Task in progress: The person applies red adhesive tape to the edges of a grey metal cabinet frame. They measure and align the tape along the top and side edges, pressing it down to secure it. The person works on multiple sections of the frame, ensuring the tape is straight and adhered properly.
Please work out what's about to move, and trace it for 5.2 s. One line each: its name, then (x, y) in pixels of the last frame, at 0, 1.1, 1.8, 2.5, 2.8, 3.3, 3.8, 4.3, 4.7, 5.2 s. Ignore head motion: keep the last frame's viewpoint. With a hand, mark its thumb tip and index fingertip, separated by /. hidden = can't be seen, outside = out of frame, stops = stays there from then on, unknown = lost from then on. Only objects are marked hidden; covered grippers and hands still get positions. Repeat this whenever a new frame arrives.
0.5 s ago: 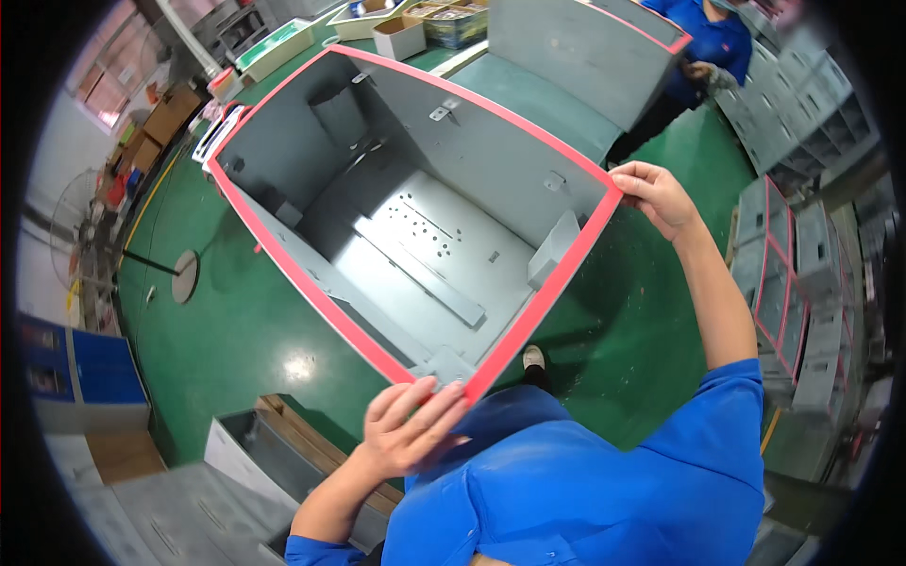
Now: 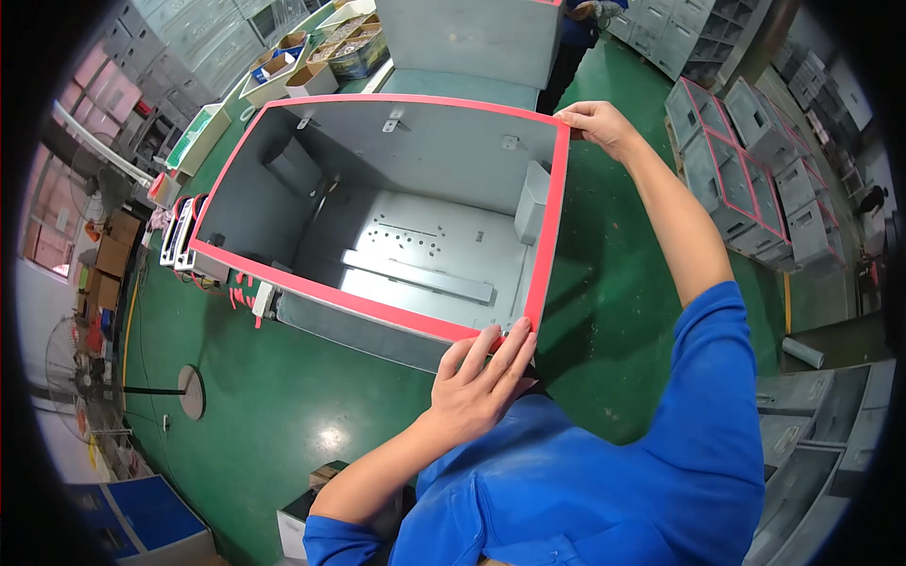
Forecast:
grey metal cabinet frame with red-taped edges: (394, 226) (401, 227) (399, 213) (418, 210) (390, 211) (371, 213) (366, 200) (374, 201) (352, 210) (354, 199)
left hand: (524, 378)/(530, 336) (571, 317)/(554, 236) (597, 168)/(560, 119) (549, 328)/(525, 258) (537, 350)/(535, 277) (362, 284)/(362, 238) (364, 295)/(363, 244) (360, 298)/(361, 249) (360, 318)/(365, 262) (291, 274)/(288, 224)
right hand: (559, 114)/(555, 119) (552, 115)/(551, 121) (577, 117)/(565, 122) (544, 118)/(537, 125) (544, 112)/(541, 121) (566, 114)/(557, 119) (570, 129)/(572, 110) (552, 163)/(564, 131) (503, 349)/(539, 279) (509, 270)/(557, 213)

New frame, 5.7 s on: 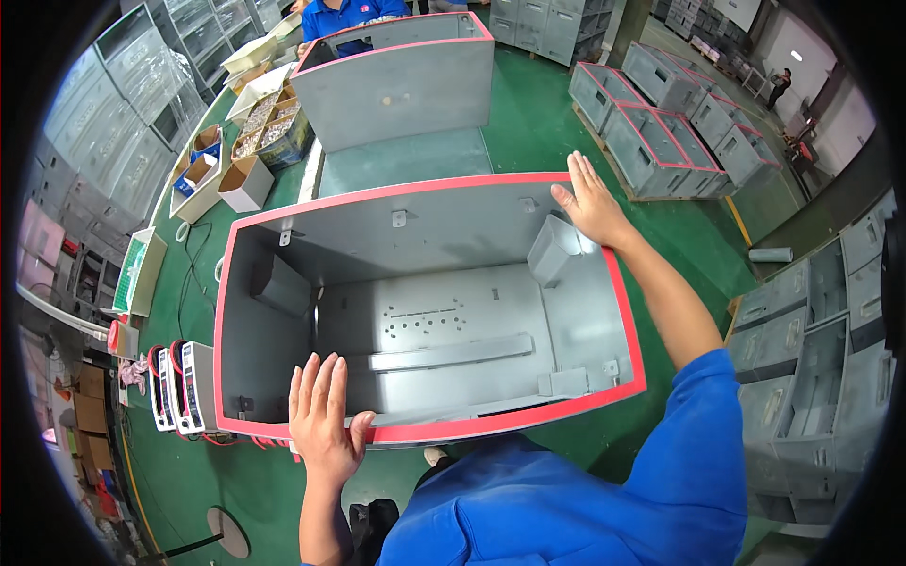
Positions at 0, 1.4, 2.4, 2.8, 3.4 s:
grey metal cabinet frame with red-taped edges: (425, 308) (413, 309) (441, 293) (396, 307) (398, 303)
left hand: (378, 409)/(340, 360) (378, 404)/(338, 356) (343, 447)/(311, 405) (258, 423)/(228, 394) (314, 427)/(306, 418)
right hand: (553, 191)/(572, 157) (565, 164)/(550, 162) (601, 155)/(580, 158) (627, 163)/(622, 179) (685, 351)/(663, 329)

